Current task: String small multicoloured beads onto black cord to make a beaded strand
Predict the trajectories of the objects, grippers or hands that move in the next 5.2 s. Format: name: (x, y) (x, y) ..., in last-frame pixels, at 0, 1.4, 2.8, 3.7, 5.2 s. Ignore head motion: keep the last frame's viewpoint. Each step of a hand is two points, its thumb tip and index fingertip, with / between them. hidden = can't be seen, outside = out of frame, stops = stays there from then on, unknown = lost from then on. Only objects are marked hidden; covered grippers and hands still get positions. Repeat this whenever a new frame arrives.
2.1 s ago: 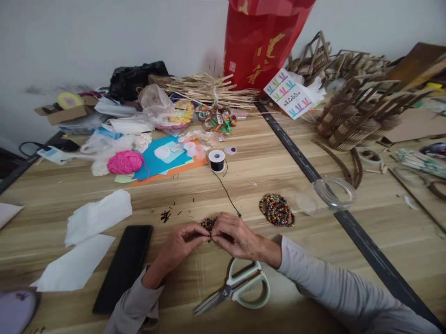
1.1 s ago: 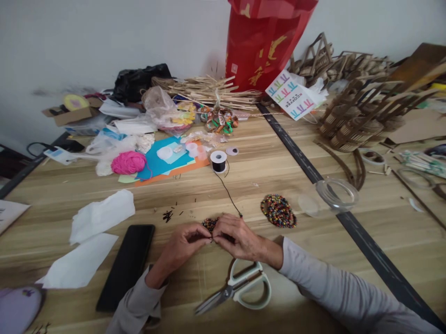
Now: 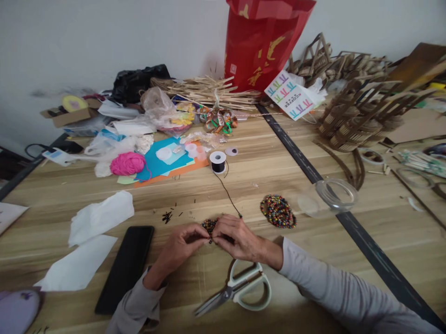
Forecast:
black cord with multicoloured beads: (210, 240) (211, 242) (211, 242) (211, 242) (230, 237)
right hand: (214, 238)/(215, 244) (212, 245)/(215, 244) (213, 242)/(215, 247) (213, 244)/(213, 244) (240, 193)/(238, 201)

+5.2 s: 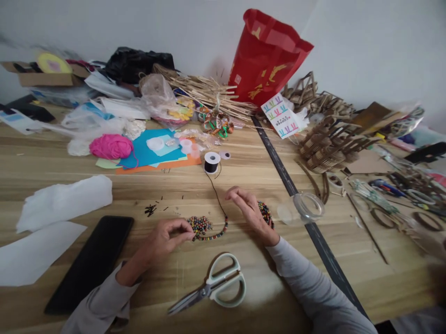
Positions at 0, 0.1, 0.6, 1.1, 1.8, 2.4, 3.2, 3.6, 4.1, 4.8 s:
black cord with multicoloured beads: (215, 236) (216, 235) (217, 236) (211, 249) (212, 247) (215, 249) (214, 250) (215, 249) (217, 247) (218, 247)
white spool of black cord: (212, 162) (212, 162) (212, 162) (212, 162) (212, 162) (209, 169) (206, 184) (210, 168) (210, 168) (212, 159)
left hand: (194, 233)/(191, 239) (194, 233)/(192, 239) (197, 228)/(193, 235) (195, 228)/(193, 233) (195, 229)/(193, 235) (195, 217)/(191, 223) (200, 215)/(197, 218) (205, 222)/(200, 227) (212, 251)/(206, 253) (213, 277)/(204, 278)
right hand: (232, 194)/(228, 201) (226, 202)/(225, 204) (228, 217)/(229, 222) (220, 226)/(220, 229) (209, 191)/(208, 188) (203, 202)/(199, 202) (207, 219)/(200, 220) (232, 183)/(229, 179) (215, 194)/(211, 194) (219, 178)/(212, 169)

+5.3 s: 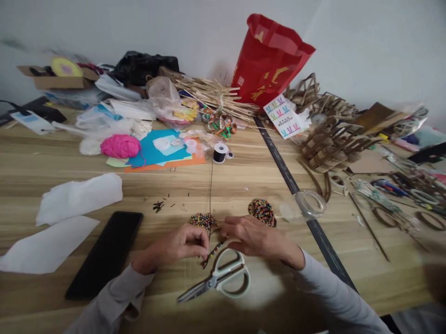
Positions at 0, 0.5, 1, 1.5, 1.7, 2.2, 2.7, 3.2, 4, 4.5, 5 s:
white-handled scissors: (217, 279) (217, 291) (213, 296) stops
left hand: (212, 254)/(206, 257) (198, 233)/(197, 238) (196, 233)/(195, 237) (200, 235)/(197, 240) (202, 234)/(200, 238) (202, 229)/(199, 232) (205, 226)/(204, 232) (208, 226)/(207, 231) (215, 254)/(219, 253) (211, 246)/(213, 255) (206, 242)/(208, 249)
right hand: (230, 244)/(224, 241) (230, 300)/(216, 292) (223, 236)/(221, 233) (219, 245)/(216, 243) (211, 242)/(207, 239) (211, 239)/(209, 239) (211, 226)/(208, 228) (209, 232)/(208, 236) (215, 233)/(215, 237) (220, 235)/(219, 238) (219, 232)/(219, 235)

